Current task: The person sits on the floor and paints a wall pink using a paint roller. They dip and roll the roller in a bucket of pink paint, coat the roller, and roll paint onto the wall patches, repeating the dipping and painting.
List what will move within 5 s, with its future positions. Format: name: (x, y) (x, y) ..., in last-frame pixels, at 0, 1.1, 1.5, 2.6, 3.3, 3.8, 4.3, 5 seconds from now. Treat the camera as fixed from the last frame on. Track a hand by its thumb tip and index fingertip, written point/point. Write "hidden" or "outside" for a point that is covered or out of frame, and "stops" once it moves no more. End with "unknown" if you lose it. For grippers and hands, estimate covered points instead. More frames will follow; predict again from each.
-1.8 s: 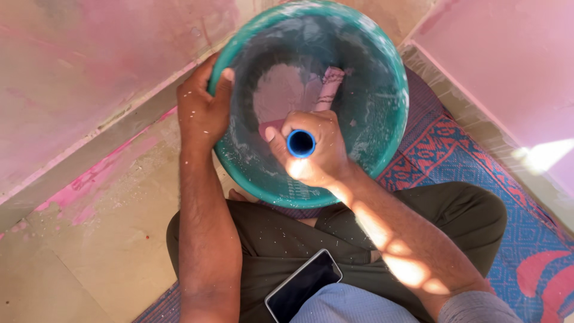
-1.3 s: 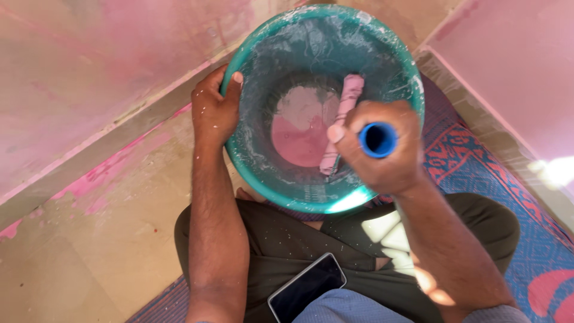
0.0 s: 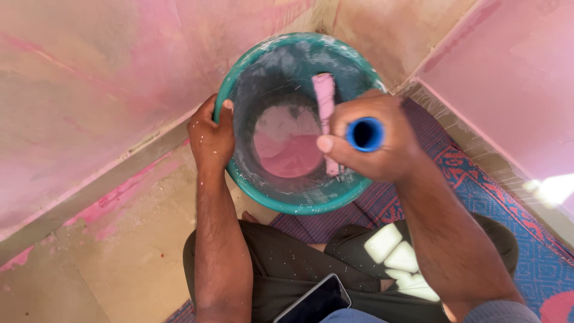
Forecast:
pink paint roller with blue handle: (326, 118) (310, 112) (311, 115) (325, 116) (331, 114) (325, 119) (336, 106) (337, 112)
green plastic bucket: (301, 123) (298, 108) (301, 107) (311, 108) stops
left hand: (228, 101)/(229, 96) (220, 100)/(222, 97) (224, 99)/(226, 95) (235, 100)/(237, 94) (237, 103)/(238, 94) (238, 102)/(238, 93) (242, 100)/(241, 89) (237, 100)/(240, 94)
right hand: (327, 141)/(355, 151) (294, 121)/(318, 118) (296, 110)/(315, 111) (306, 104)/(325, 104) (310, 101)/(327, 98) (307, 106)/(328, 105) (324, 105)/(344, 103) (379, 118)/(379, 108)

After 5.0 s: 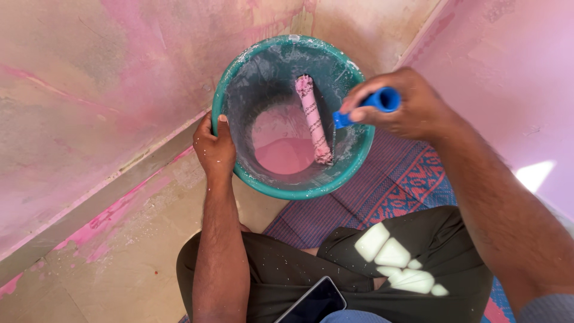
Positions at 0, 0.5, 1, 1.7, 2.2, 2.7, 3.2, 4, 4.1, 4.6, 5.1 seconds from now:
pink paint roller with blue handle: (314, 119) (312, 125) (305, 137) (299, 124) (298, 118) (283, 95) (288, 93) (292, 90) (295, 88) (305, 84) (315, 71)
green plastic bucket: (293, 117) (289, 114) (288, 113) (286, 109) (287, 111) (282, 107) (284, 107) (286, 106) (286, 106) (281, 104) (277, 102)
right hand: (351, 122)/(351, 113) (378, 116)/(373, 111) (408, 105)/(399, 111) (440, 126)/(417, 131) (453, 162)/(427, 153) (403, 158)/(400, 152) (393, 178)/(382, 155) (373, 171)/(381, 171) (369, 172)/(375, 172) (364, 177)/(372, 181) (368, 172)/(373, 173)

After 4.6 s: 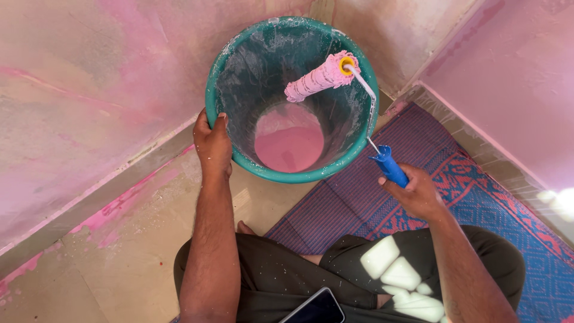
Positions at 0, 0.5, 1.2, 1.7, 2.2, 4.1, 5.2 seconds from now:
pink paint roller with blue handle: (321, 77) (332, 63) (346, 33) (339, 32) outside hidden outside
green plastic bucket: (292, 100) (288, 97) (304, 93) (306, 96) (304, 96) (310, 99) (309, 99)
left hand: (223, 115)/(222, 104) (220, 115)/(224, 112) (240, 106)/(240, 101) (254, 114)/(241, 98) (254, 115)/(240, 96) (252, 117)/(239, 98) (251, 118)/(239, 98)
right hand: (379, 183)/(389, 187) (384, 179)/(390, 179) (390, 168)/(396, 162) (376, 172)/(376, 163) (368, 125)/(374, 105) unknown

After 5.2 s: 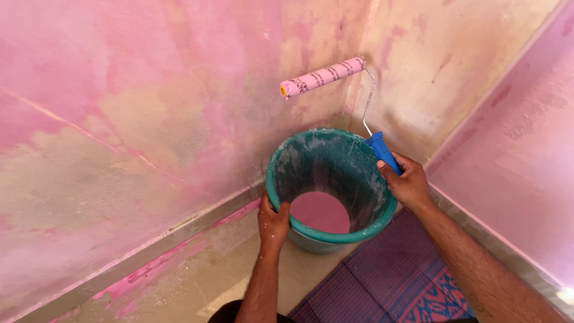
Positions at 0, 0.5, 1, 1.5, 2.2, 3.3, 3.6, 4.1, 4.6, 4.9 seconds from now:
pink paint roller with blue handle: (324, 76) (360, 48) outside outside (270, 6) outside outside outside outside outside
left hand: (285, 203)/(275, 186) (288, 203)/(277, 186) (288, 199)/(275, 182) (283, 186)/(264, 176) (323, 138)/(320, 144) (269, 30)/(258, 41) outside outside (247, 1)/(240, 19) (258, 104)/(250, 108)
right hand: (377, 161)/(376, 157) (358, 71)/(360, 79) outside outside (315, 138)/(327, 118) (322, 215)/(327, 196) (322, 215)/(326, 197) (308, 209)/(315, 187) (317, 212)/(322, 196) (318, 211)/(325, 203)

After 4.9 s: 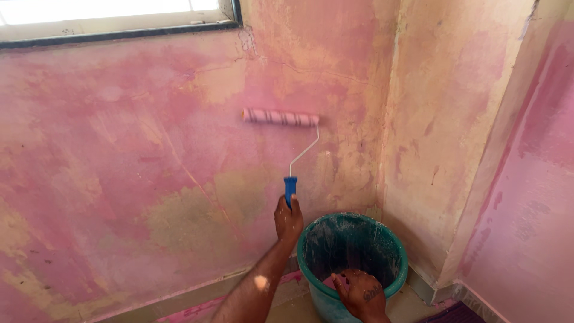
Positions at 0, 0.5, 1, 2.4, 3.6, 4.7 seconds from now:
pink paint roller with blue handle: (282, 118) (287, 95) (308, 42) (287, 93) (339, 133) (323, 114)
left hand: (295, 189)/(292, 192) (299, 168)/(296, 173) (315, 43)/(309, 60) (307, 166)/(302, 169) (308, 188)/(297, 189) (265, 145)/(251, 136)

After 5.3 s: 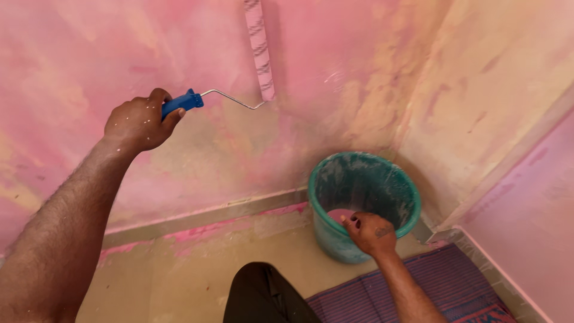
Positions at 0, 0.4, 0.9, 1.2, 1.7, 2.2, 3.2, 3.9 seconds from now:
pink paint roller with blue handle: (259, 49) (258, 94) (362, 83) (408, 76) (398, 99) (411, 122) (463, 52) (430, 69)
left hand: (180, 114)/(163, 104) (186, 149)/(171, 140) (305, 133)/(291, 128) (356, 124)/(341, 117) (353, 163)/(341, 159) (358, 183)/(360, 194) (370, 214)/(363, 221) (385, 252)/(366, 236)
right hand: (343, 219)/(354, 220) (343, 220)/(354, 222) (343, 220)/(354, 220) (344, 221)/(355, 220) (344, 221)/(354, 221) (366, 201)/(362, 211) (472, 158)/(484, 165) (498, 100)/(529, 83)

